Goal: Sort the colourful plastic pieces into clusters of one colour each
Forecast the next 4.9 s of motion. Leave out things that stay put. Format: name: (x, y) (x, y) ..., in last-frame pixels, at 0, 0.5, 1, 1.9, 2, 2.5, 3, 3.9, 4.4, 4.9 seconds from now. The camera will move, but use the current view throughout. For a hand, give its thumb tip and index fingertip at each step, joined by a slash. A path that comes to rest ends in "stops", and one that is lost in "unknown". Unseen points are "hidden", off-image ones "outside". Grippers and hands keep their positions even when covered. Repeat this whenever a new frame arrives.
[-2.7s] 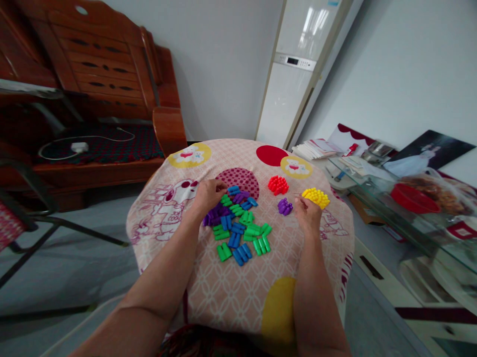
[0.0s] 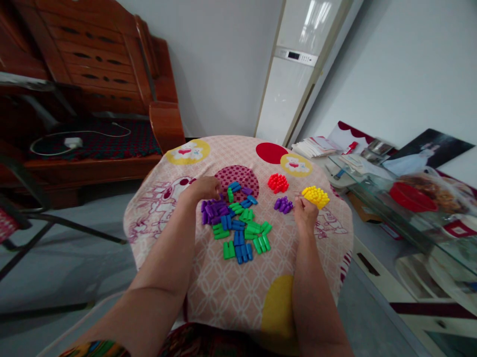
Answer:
purple plastic piece: (221, 196) (268, 185) (278, 199) (278, 202) (278, 202) (278, 202) (278, 202) (278, 202) hidden hidden
purple plastic piece: hidden hidden hidden (209, 209) (209, 207) (214, 186) (226, 197) (271, 191) (272, 197) (275, 202)
left hand: (215, 199)/(218, 196) (267, 189)/(271, 190) (276, 192)/(279, 192) (210, 202)/(215, 198) (208, 212)/(218, 202) (213, 190)/(221, 183) (227, 203)/(233, 200) (269, 197)/(278, 190) (269, 201)/(275, 196) (262, 198)/(271, 190)

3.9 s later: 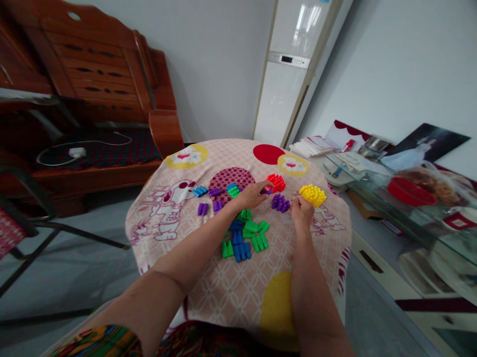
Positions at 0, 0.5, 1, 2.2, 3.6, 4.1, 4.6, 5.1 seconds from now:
purple plastic piece: (267, 190) (269, 196) (272, 202) (272, 203) (273, 203) hidden hidden hidden
purple plastic piece: (215, 192) (215, 192) (215, 192) (215, 192) (222, 186) (257, 196) (261, 202) (269, 204)
left hand: (266, 197)/(274, 190) (267, 201)/(272, 196) (259, 198)/(267, 190) (267, 205)/(272, 204) (227, 190)/(228, 190) (261, 200)/(264, 196) (262, 206)/(263, 202) (269, 211)/(268, 202)

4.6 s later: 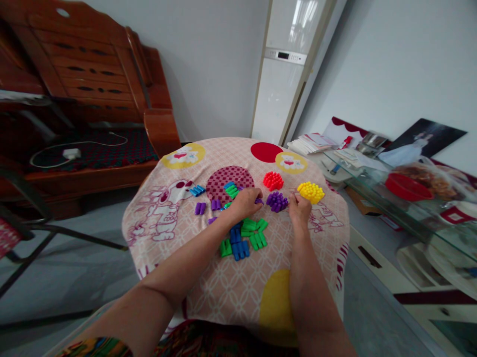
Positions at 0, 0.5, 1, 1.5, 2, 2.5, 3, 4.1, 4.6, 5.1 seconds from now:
purple plastic piece: (259, 200) (267, 202) (268, 202) (269, 201) (269, 204) hidden hidden hidden hidden hidden
purple plastic piece: (243, 190) (243, 190) (243, 190) (243, 190) (243, 190) (265, 191) (270, 190) (288, 193) (285, 198) (285, 199)
left hand: (260, 204)/(261, 201) (268, 209)/(266, 200) (268, 208)/(268, 200) (268, 208)/(268, 200) (240, 193)/(245, 192) (263, 195)/(265, 190) (267, 195)/(272, 188) (261, 206)/(266, 195) (266, 209)/(271, 196) (206, 200)/(208, 196)
right hand: (291, 195)/(289, 204) (291, 195)/(290, 205) (291, 195)/(290, 205) (291, 195)/(289, 205) (291, 196)/(288, 204) (275, 194)/(269, 187) (273, 193)/(267, 191) (291, 191)/(289, 191) (287, 193)/(285, 196) (294, 193)/(290, 199)

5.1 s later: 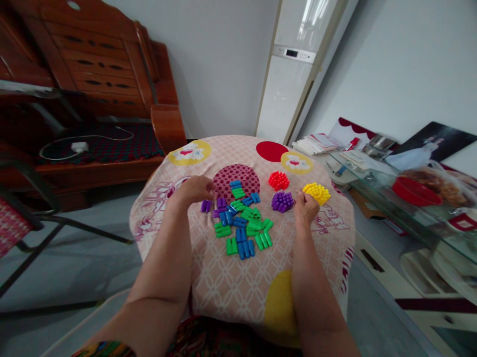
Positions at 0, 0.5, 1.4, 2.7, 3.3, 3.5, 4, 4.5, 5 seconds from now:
purple plastic piece: (206, 205) (220, 197) (253, 195) (294, 202) hidden hidden hidden hidden hidden
purple plastic piece: (221, 202) (221, 202) hidden (228, 199) (246, 199) (249, 194) (256, 199) (301, 199) (293, 204)
left hand: (211, 197)/(214, 193) (219, 204)/(227, 198) (260, 195)/(254, 195) (231, 188)/(231, 188) (248, 195)/(248, 191) (254, 197)/(251, 192) (258, 199)/(255, 193) (252, 191)/(250, 188) (233, 182)/(232, 181)
right hand: (300, 193)/(296, 200) (301, 193)/(296, 200) (251, 199)/(249, 192) (302, 194)/(298, 198) (274, 191)/(273, 192) (253, 198)/(254, 191) (251, 202)/(250, 195) (299, 201)/(301, 195) (291, 208)/(294, 205)

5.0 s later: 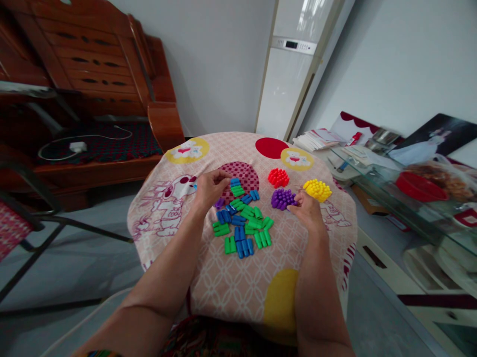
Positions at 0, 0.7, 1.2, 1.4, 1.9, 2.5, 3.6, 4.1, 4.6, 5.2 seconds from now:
purple plastic piece: (219, 203) (240, 189) (258, 197) (269, 200) (285, 207) hidden (286, 207) hidden hidden hidden
blue plastic piece: (194, 184) (194, 184) (194, 184) (194, 184) (194, 184) hidden (221, 200) stops
green plastic piece: (255, 212) (255, 212) (255, 212) (255, 212) (255, 212) (255, 212) (257, 217) (285, 219) (334, 212) (330, 215)
left hand: (231, 180)/(231, 179) (242, 194)/(242, 188) (258, 203)/(258, 197) (258, 200)/(258, 196) (251, 192)/(250, 189) (219, 174)/(221, 174) (216, 187)/(223, 184) stops
right hand: (291, 206)/(294, 202) (280, 193)/(278, 191) (259, 201)/(256, 198) (273, 199)/(271, 198) (288, 207)/(284, 207) (276, 201)/(275, 204) (257, 219)/(256, 213) (283, 222)/(282, 217) (333, 214)/(331, 214) (298, 219)/(295, 219)

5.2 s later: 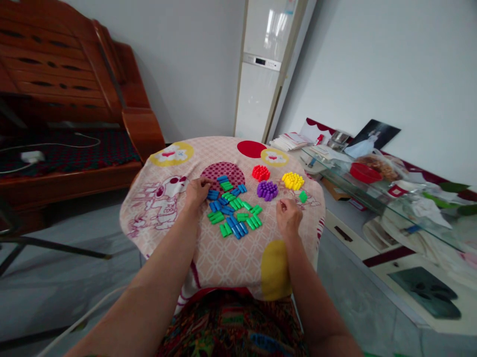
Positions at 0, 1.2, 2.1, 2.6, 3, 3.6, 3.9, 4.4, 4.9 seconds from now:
green plastic piece: (253, 222) (285, 210) (294, 202) (300, 198) stops
right hand: (279, 202)/(277, 203) (283, 212)/(282, 208) (296, 207)/(296, 208) (300, 202)/(302, 203) (299, 202)/(302, 203) (298, 199)/(301, 202) (300, 200)/(303, 203) (284, 198)/(283, 202) (234, 206)/(239, 203)

